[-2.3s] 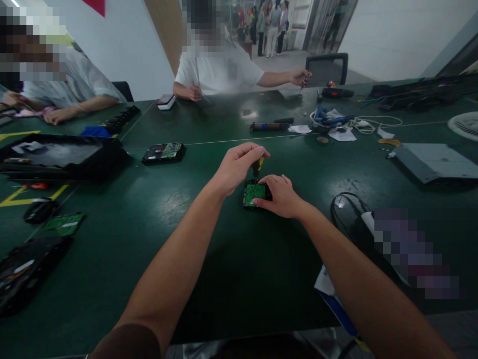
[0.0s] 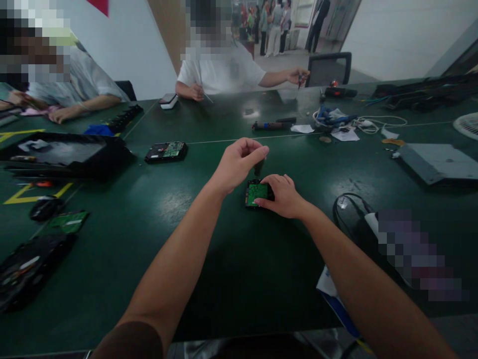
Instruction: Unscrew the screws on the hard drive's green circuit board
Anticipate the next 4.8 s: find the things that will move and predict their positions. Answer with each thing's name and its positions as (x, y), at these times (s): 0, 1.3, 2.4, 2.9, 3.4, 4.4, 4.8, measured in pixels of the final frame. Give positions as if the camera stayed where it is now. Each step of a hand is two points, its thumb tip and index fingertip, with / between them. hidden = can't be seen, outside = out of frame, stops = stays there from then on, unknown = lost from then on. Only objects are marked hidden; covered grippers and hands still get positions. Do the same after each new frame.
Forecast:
left hand: (268, 148)/(262, 151) (270, 149)/(270, 155) (270, 147)/(271, 158) (265, 151)/(267, 160) (266, 154)/(267, 160) (262, 151)/(265, 158) (264, 149)/(263, 153)

